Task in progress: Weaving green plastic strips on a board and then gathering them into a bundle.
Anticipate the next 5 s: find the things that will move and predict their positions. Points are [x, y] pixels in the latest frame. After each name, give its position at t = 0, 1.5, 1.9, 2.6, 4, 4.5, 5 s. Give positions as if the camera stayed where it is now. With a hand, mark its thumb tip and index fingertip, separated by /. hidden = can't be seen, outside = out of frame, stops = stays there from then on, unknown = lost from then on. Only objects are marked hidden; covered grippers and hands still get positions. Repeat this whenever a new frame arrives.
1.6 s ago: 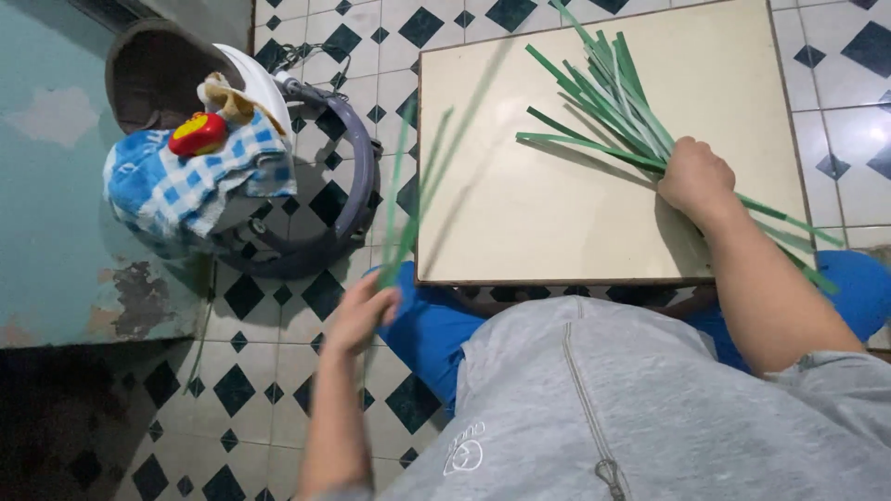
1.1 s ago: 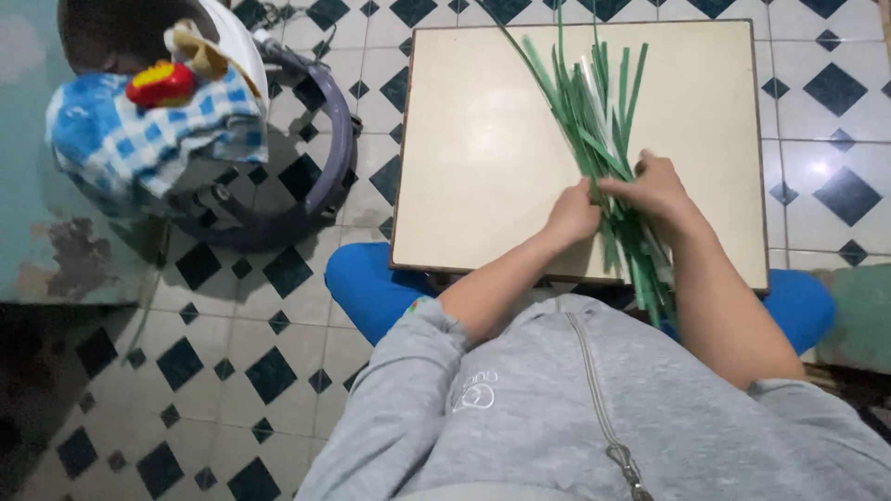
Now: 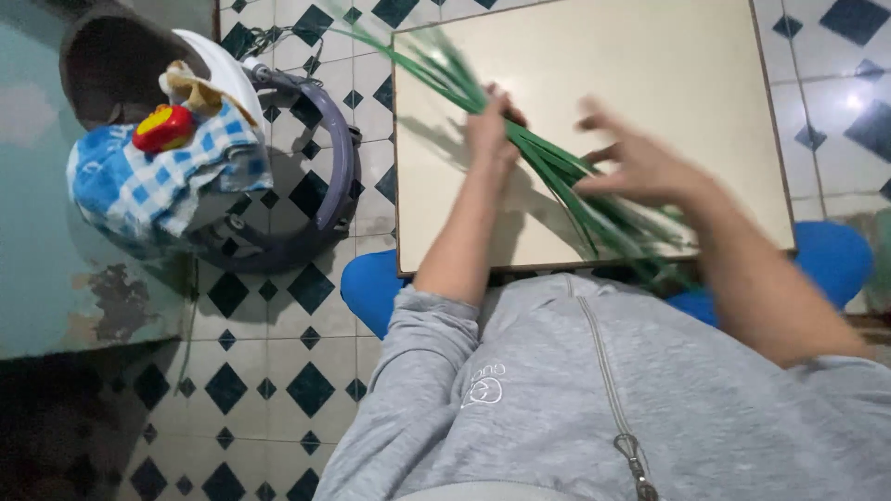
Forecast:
bundle of green plastic strips: [526, 142] [584, 25] [579, 51] [554, 24] [543, 3] [574, 35] [483, 55]
left hand: [505, 94]/[495, 84] [650, 27]/[636, 3] [630, 71]/[619, 63] [640, 40]/outside outside [637, 84]/outside [517, 59]/[530, 88]
right hand: [587, 189]/[593, 106] [552, 162]/[584, 89] [564, 109]/[576, 122] [556, 134]/[561, 130] [546, 153]/[551, 148] [554, 127]/[553, 125] [552, 180]/[544, 109]

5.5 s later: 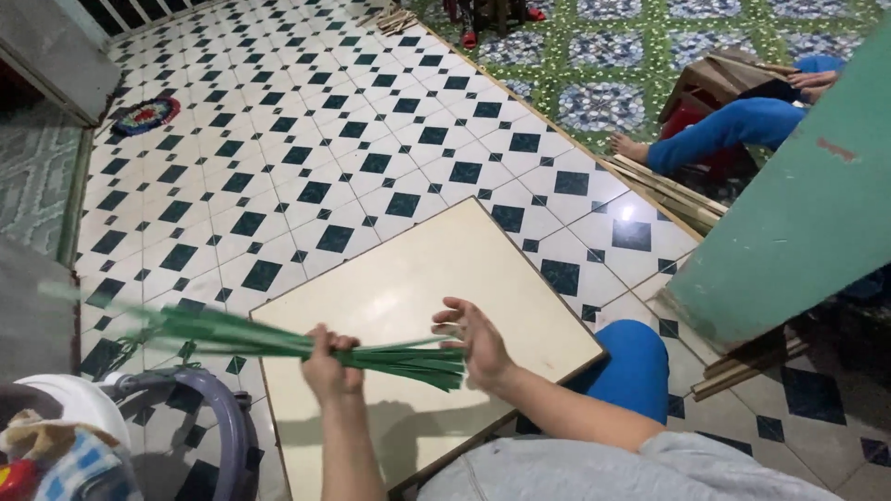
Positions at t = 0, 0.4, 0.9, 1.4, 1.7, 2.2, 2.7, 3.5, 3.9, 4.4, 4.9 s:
bundle of green plastic strips: [295, 345] [295, 341] [291, 348] [291, 351] [300, 347] [316, 373] [318, 394] [323, 394] [328, 400] [328, 394] [289, 413]
translucent white plastic strip: hidden hidden hidden hidden hidden hidden hidden [347, 411] [352, 411] [375, 399] [393, 378]
dark green plastic strip: hidden hidden hidden hidden hidden hidden hidden hidden [340, 380] [340, 377] [300, 402]
left hand: [316, 327]/[319, 337] [330, 323]/[324, 333] [320, 327]/[317, 337] [315, 327]/[312, 336] [328, 325]/[325, 333] [342, 372]/[338, 371] [325, 408]/[309, 395] [346, 392]/[337, 384] [352, 404]/[344, 392] [351, 398]/[342, 393] [321, 413]/[304, 405]
right hand: [470, 306]/[447, 303] [480, 287]/[458, 282] [503, 320]/[478, 309] [492, 328]/[458, 326] [488, 322]/[451, 323] [436, 371]/[431, 359] [377, 428]/[371, 396] [335, 406]/[340, 392] [343, 386]/[344, 388] [364, 362]/[364, 356] [381, 352]/[377, 333]

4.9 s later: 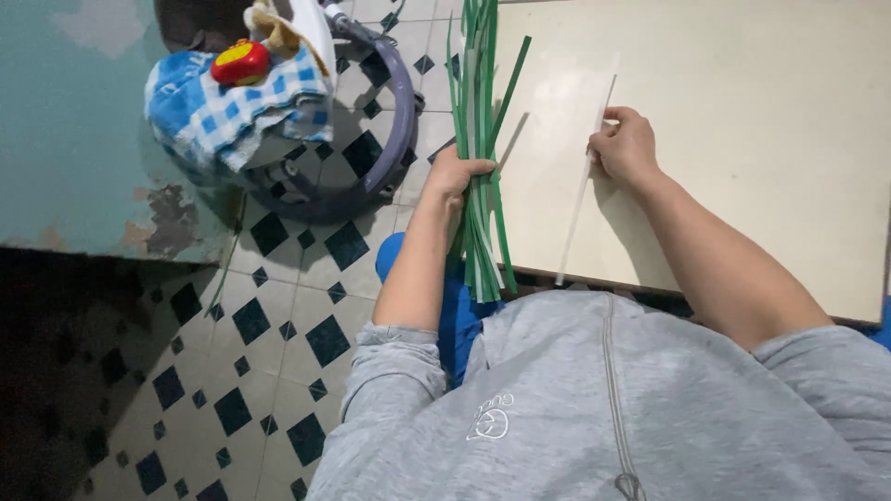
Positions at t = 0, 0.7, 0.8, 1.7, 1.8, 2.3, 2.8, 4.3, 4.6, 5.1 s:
bundle of green plastic strips: [477, 146] [555, 148] [567, 152] [568, 146] [563, 149] [501, 141] [508, 152] [531, 155] [549, 158] [536, 159]
translucent white plastic strip: [586, 178] [628, 187] hidden hidden hidden hidden [633, 168] stops
dark green plastic strip: [491, 142] [575, 142] [586, 143] [594, 136] [635, 107] [709, 162] [684, 158] [665, 154] stops
long green plastic strip: hidden hidden hidden hidden hidden hidden hidden [688, 129] [597, 137] [710, 147]
left hand: [506, 165]/[492, 148] [583, 164]/[570, 145] [599, 168]/[584, 147] [593, 155]/[583, 133] [588, 150]/[577, 127] [525, 148]/[517, 132] [535, 165]/[521, 151] [547, 133]/[544, 125] [566, 135]/[563, 125] [551, 137]/[547, 126]
right hand: [596, 145]/[603, 120] [588, 182]/[611, 148] [594, 153]/[611, 134] [617, 94]/[626, 94] [667, 67]/[678, 68] [728, 103]/[725, 102] [639, 184]/[673, 149] [688, 122]/[672, 121] [613, 170]/[608, 170] [714, 190]/[724, 191]

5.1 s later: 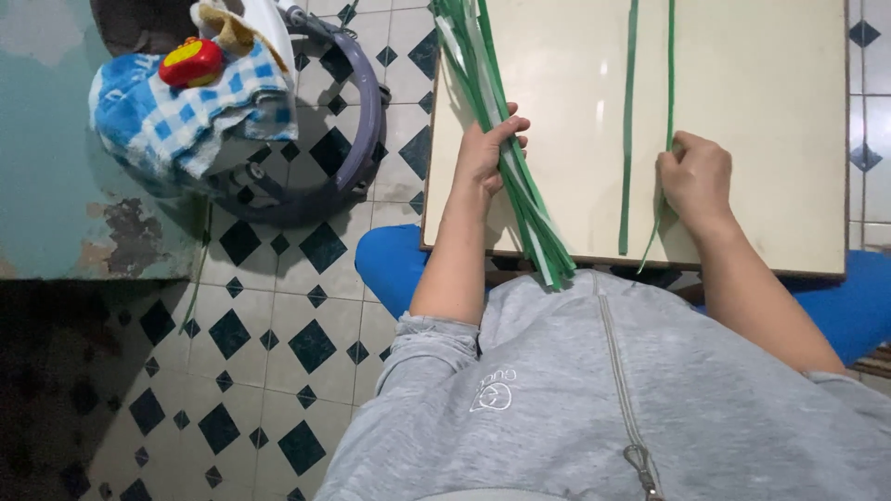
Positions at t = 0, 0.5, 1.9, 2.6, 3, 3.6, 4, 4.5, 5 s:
bundle of green plastic strips: [504, 142] [502, 139] [462, 142] [452, 152] [468, 145] [487, 152] [499, 155] [470, 140] [490, 146]
short green plastic strip: hidden hidden [596, 123] [571, 136] [570, 131] stops
left hand: [517, 118]/[513, 108] [516, 120]/[512, 108] [481, 129]/[469, 113] [470, 147]/[464, 130] [487, 133]/[482, 117] [509, 130]/[498, 121] [523, 125]/[511, 120] [494, 114]/[482, 104] [511, 110]/[500, 107]
right hand: [676, 160]/[686, 160] [693, 154]/[680, 159] [620, 85]/[608, 101] [535, 185]/[554, 144] [522, 179]/[547, 131] [516, 141]/[517, 143] [513, 138]/[514, 145] [519, 127]/[516, 121] [510, 142]/[510, 144]

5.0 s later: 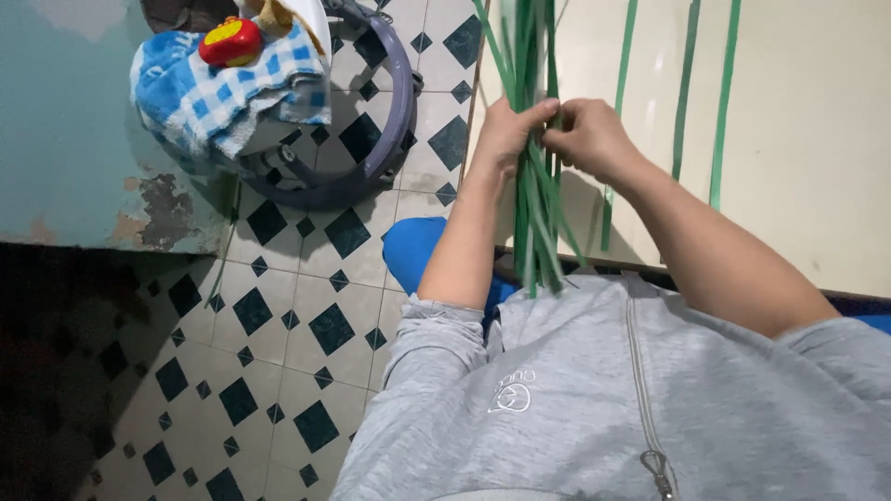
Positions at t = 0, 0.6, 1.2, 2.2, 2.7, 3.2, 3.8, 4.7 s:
bundle of green plastic strips: [529, 139] [493, 146] [527, 143] [498, 142] [469, 148] [467, 149] [464, 149] [485, 146]
green plastic strip: [546, 128] [563, 138] hidden hidden hidden hidden hidden hidden
translucent white plastic strip: hidden hidden hidden [609, 36] [587, 144] [585, 157] [579, 145] [578, 142]
left hand: [555, 103]/[542, 100] [519, 105]/[514, 98] [542, 119]/[535, 100] [524, 139]/[521, 116] [489, 138]/[487, 108] [484, 140]/[478, 121] [482, 141]/[472, 127] [497, 135]/[487, 105]
right hand: [551, 137]/[550, 139] [557, 124]/[548, 123] [558, 107]/[563, 97] outside/[630, 6] [602, 52]/[607, 40] [570, 190]/[580, 153] [568, 175]/[574, 130] [567, 200]/[553, 169]

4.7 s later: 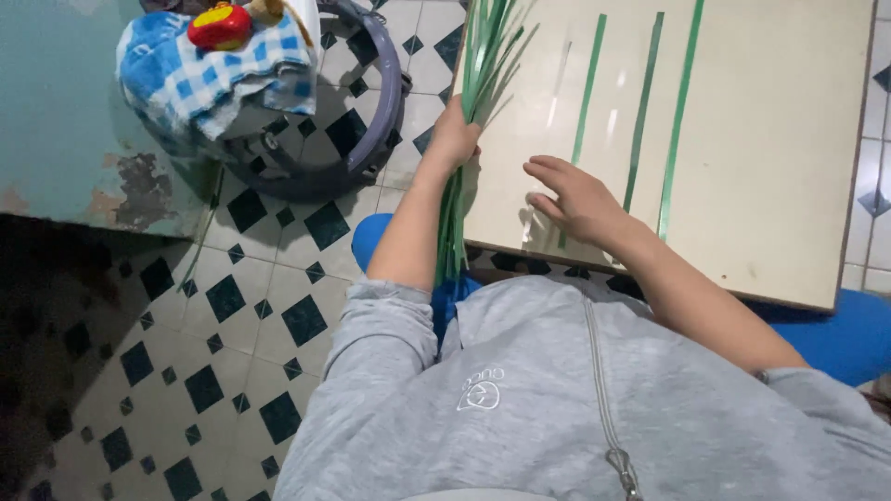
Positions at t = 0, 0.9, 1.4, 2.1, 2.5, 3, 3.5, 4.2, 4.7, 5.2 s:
bundle of green plastic strips: [462, 139] [464, 147] [472, 142] [488, 137] [513, 137] [517, 130] [525, 122] stops
long green plastic strip: [678, 117] [678, 117] [678, 117] [678, 117] [704, 123] [711, 119] [728, 124] [744, 133] stops
short green plastic strip: [581, 131] [581, 131] [581, 131] [581, 131] [581, 131] [625, 136] [630, 136] [635, 133] stops
left hand: [474, 130]/[467, 100] [477, 144]/[454, 100] [486, 134]/[468, 102] [495, 136]/[477, 107] [526, 129]/[510, 100] [532, 124]/[509, 82] [683, 198]/[706, 150] [654, 198]/[662, 131] [639, 210]/[660, 143] [636, 243]/[669, 185]
right hand: [534, 194]/[523, 164] [469, 185]/[483, 173] [532, 161]/[531, 127] [557, 182]/[546, 140] [591, 195]/[579, 149] [592, 178]/[582, 130] [696, 204]/[711, 162] [675, 199]/[700, 151] [693, 204]/[722, 148] [686, 215]/[714, 159]

